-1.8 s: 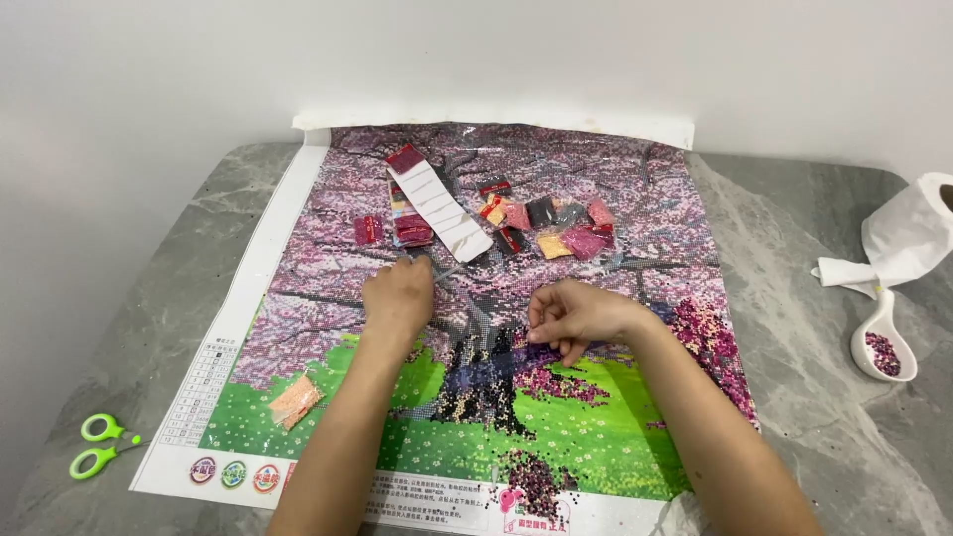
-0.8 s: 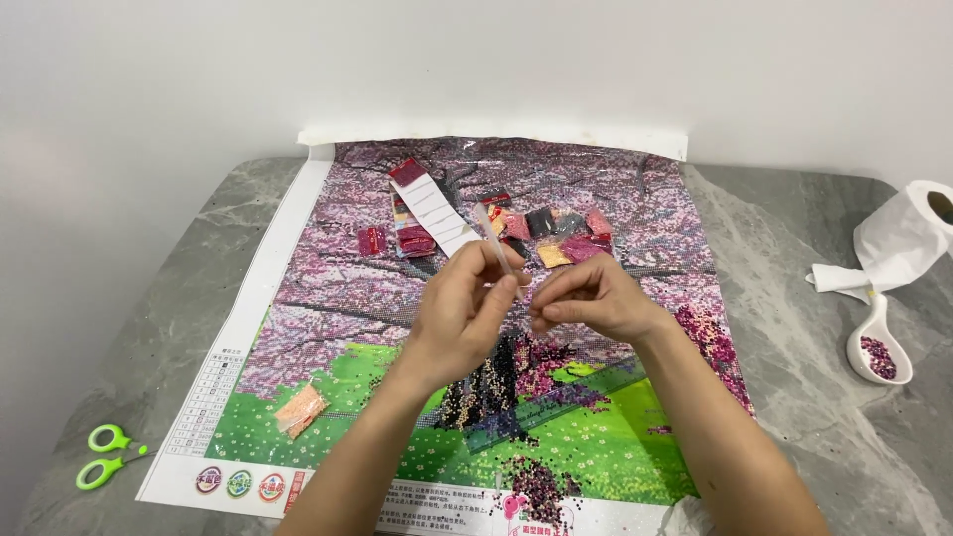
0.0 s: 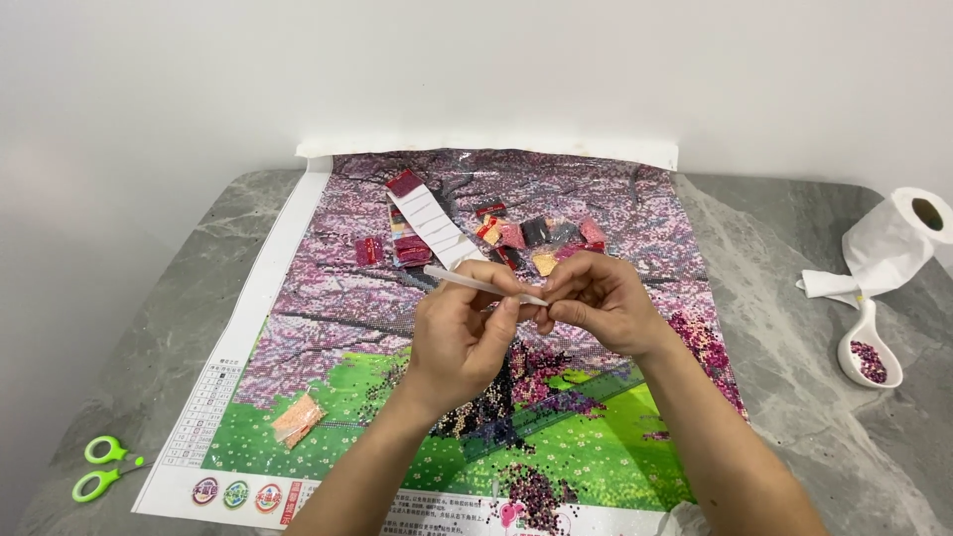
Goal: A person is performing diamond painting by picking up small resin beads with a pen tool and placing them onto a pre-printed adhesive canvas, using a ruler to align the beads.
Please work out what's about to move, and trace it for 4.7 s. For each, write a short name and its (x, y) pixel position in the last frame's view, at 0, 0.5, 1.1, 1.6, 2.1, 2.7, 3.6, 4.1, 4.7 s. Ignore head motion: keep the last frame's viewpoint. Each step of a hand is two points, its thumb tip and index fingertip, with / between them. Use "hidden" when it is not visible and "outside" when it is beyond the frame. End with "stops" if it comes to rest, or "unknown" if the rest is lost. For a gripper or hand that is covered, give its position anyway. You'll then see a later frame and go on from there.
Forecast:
translucent white diamond painting pen: (485, 287) (486, 272) (486, 284) (481, 293) (488, 309) (508, 308) (494, 345) (503, 333) (491, 352)
left hand: (512, 301)/(517, 297) (508, 285)/(512, 276) (501, 289)/(506, 282) (514, 301)/(512, 292) (522, 307)/(517, 306) (522, 315)/(521, 308) (531, 342)/(516, 337) (520, 335)/(513, 334) (529, 361)/(527, 348)
right hand: (546, 312)/(540, 287) (541, 307)/(544, 281) (558, 342)/(569, 303) (557, 341)/(565, 315) (558, 331)/(567, 308) (566, 335)/(567, 301) (574, 341)/(574, 316) (573, 358)/(570, 326) (599, 353)/(590, 335)

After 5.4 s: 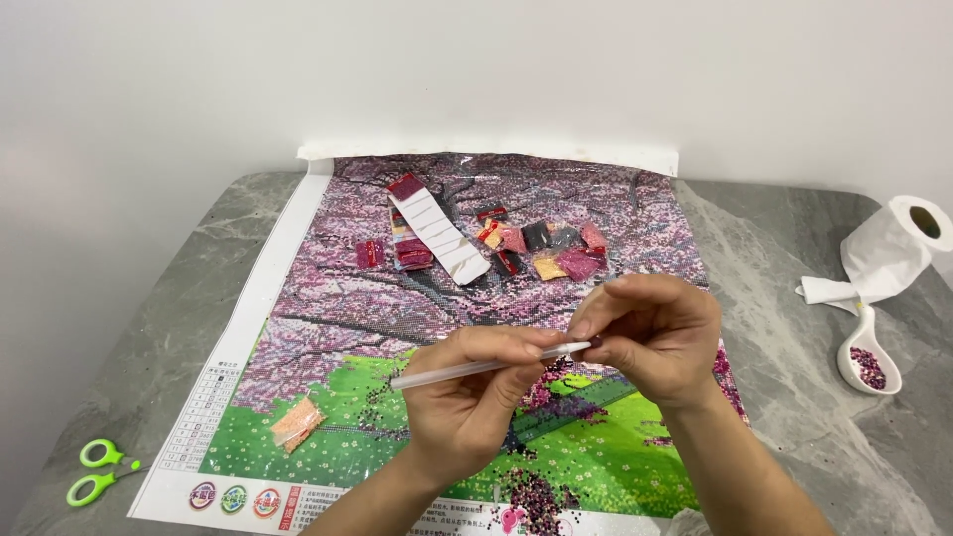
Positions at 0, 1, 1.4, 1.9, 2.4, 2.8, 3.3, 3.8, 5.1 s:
translucent white diamond painting pen: (491, 365) (504, 329) (504, 318) (495, 314) (498, 334) (503, 317) (497, 309) (487, 310) (482, 350)
left hand: (537, 365)/(537, 359) (510, 327)/(523, 341) (520, 326)/(532, 319) (533, 315)/(540, 305) (538, 333)/(546, 319) (538, 330)/(541, 313) (514, 315)/(526, 308) (506, 310)/(515, 301) (528, 354)/(525, 339)
right hand: (589, 357)/(613, 288) (567, 355)/(615, 287) (582, 311)/(569, 294) (583, 327)/(578, 286) (578, 334)/(578, 279) (567, 336)/(581, 282) (576, 335)/(591, 312) (544, 327)/(556, 300) (585, 357)/(580, 316)

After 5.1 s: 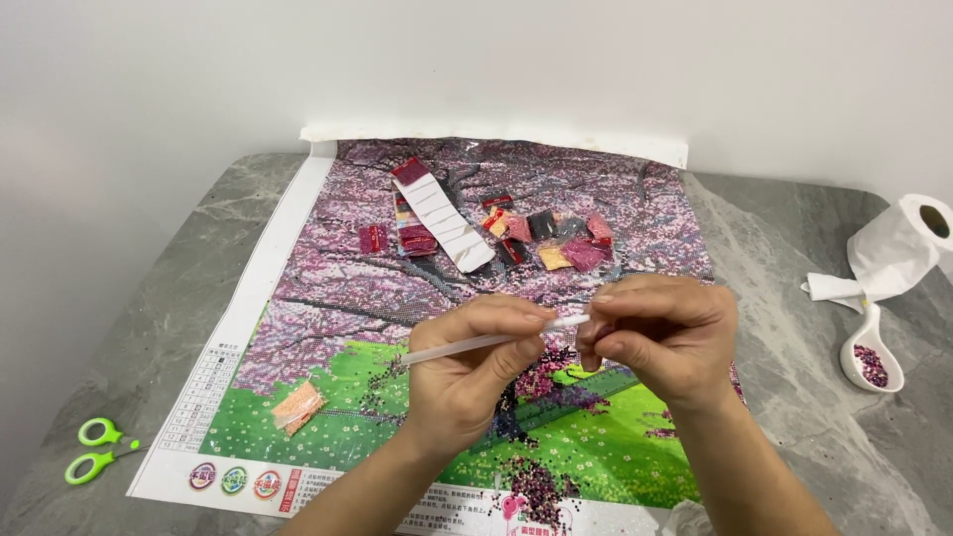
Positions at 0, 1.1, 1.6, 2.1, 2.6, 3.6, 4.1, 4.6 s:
translucent white diamond painting pen: (494, 339) (513, 348) (493, 345) (449, 414) (507, 449) hidden hidden (338, 408)
left hand: (541, 345)/(539, 330) (557, 358)/(563, 339) (533, 356)/(533, 334) (532, 403)/(557, 384) (589, 419)/(594, 400) unknown
right hand: (600, 349)/(595, 308) (607, 383)/(626, 343) (616, 373)/(633, 326) (657, 418)/(654, 366) (621, 436)/(624, 387) (643, 303)/(647, 295) (585, 341)/(597, 330) (638, 402)/(625, 365)

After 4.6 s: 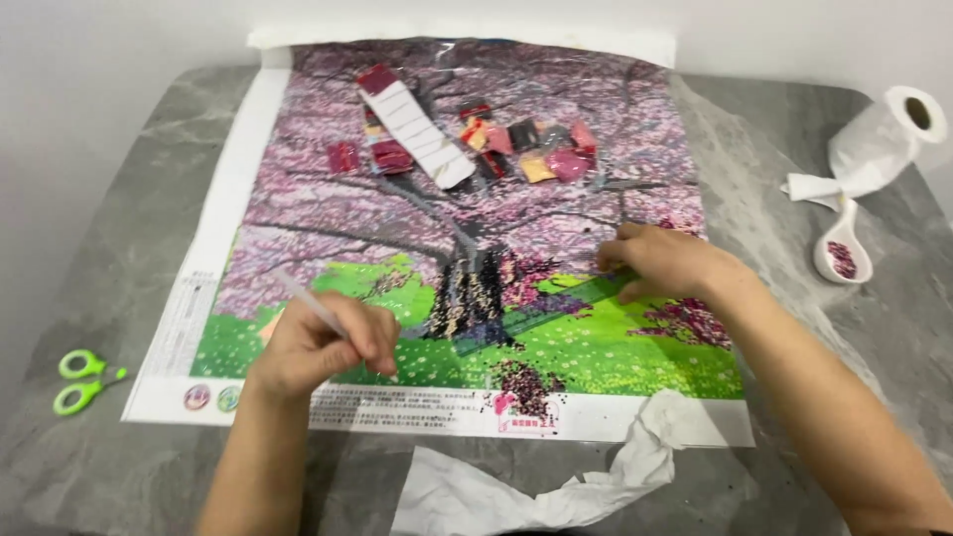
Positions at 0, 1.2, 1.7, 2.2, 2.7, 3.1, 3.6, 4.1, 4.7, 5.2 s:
translucent white diamond painting pen: (325, 314) (354, 301) (336, 296) (438, 332) (505, 334) (519, 343) (522, 347) (497, 323) (481, 334) (428, 189)
translucent blue ruler: (548, 308) (599, 313) stops
left hand: (362, 357)/(370, 357) (370, 330)/(382, 327) (353, 327)/(367, 321) (477, 352)/(485, 346) (531, 349)/(534, 338) (541, 351)/(542, 346) (542, 352)/(542, 348) (521, 339)/(521, 330) (503, 345)/(500, 337) (457, 200)/(455, 192)

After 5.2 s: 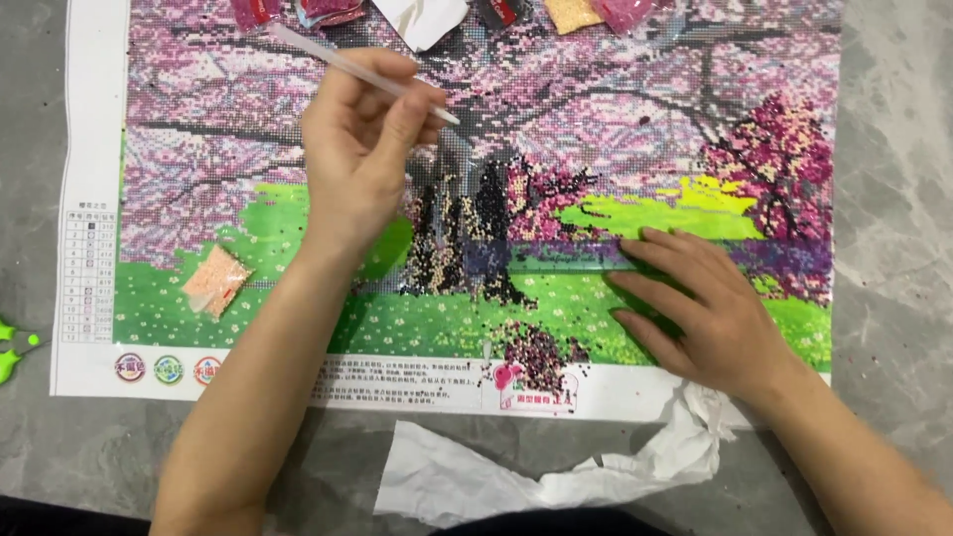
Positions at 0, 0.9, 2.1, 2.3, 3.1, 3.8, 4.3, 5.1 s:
translucent white diamond painting pen: (365, 74) (366, 77) (408, 158) (414, 164) (412, 147) (429, 159) (390, 197) (511, 279)
left hand: (422, 93)/(416, 76) (414, 94)/(404, 79) (438, 183)/(438, 165) (441, 185)/(441, 172) (421, 178)/(443, 194) (435, 193)/(452, 197) (397, 195)/(426, 241) (539, 318)/(531, 304)

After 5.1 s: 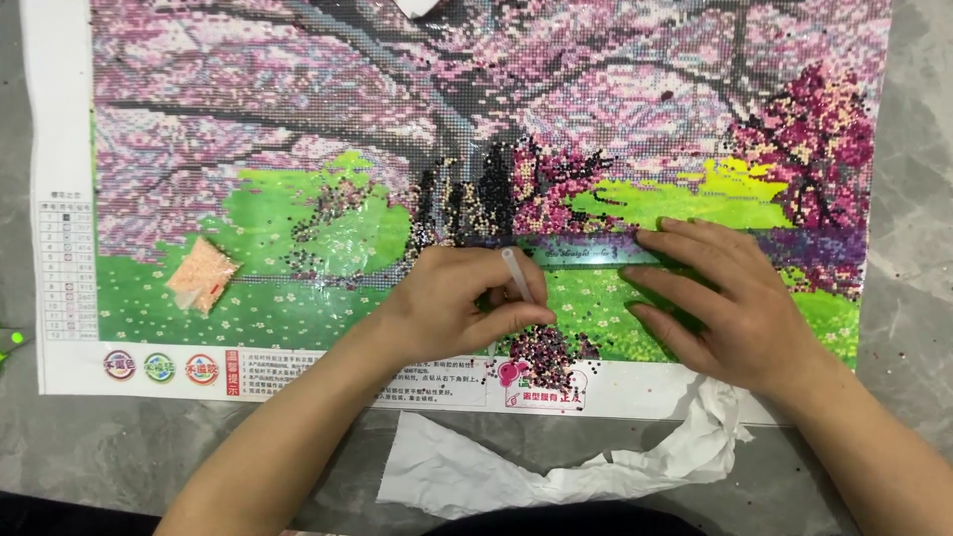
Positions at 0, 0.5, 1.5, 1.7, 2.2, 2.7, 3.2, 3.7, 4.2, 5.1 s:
translucent white diamond painting pen: (520, 280) (522, 282) (524, 277) (514, 267) (483, 267) (482, 291) hidden hidden hidden hidden
left hand: (551, 323)/(542, 307) (549, 318)/(538, 307) (548, 315)/(535, 302) (544, 308)/(536, 293) (518, 314)/(516, 285) (553, 377)/(538, 348) unknown
right hand: (632, 310)/(628, 273) (633, 309)/(629, 272) (632, 308)/(627, 273) (632, 308)/(627, 273) (633, 308)/(628, 271) (635, 308)/(631, 276) (748, 510)/(802, 440) unknown

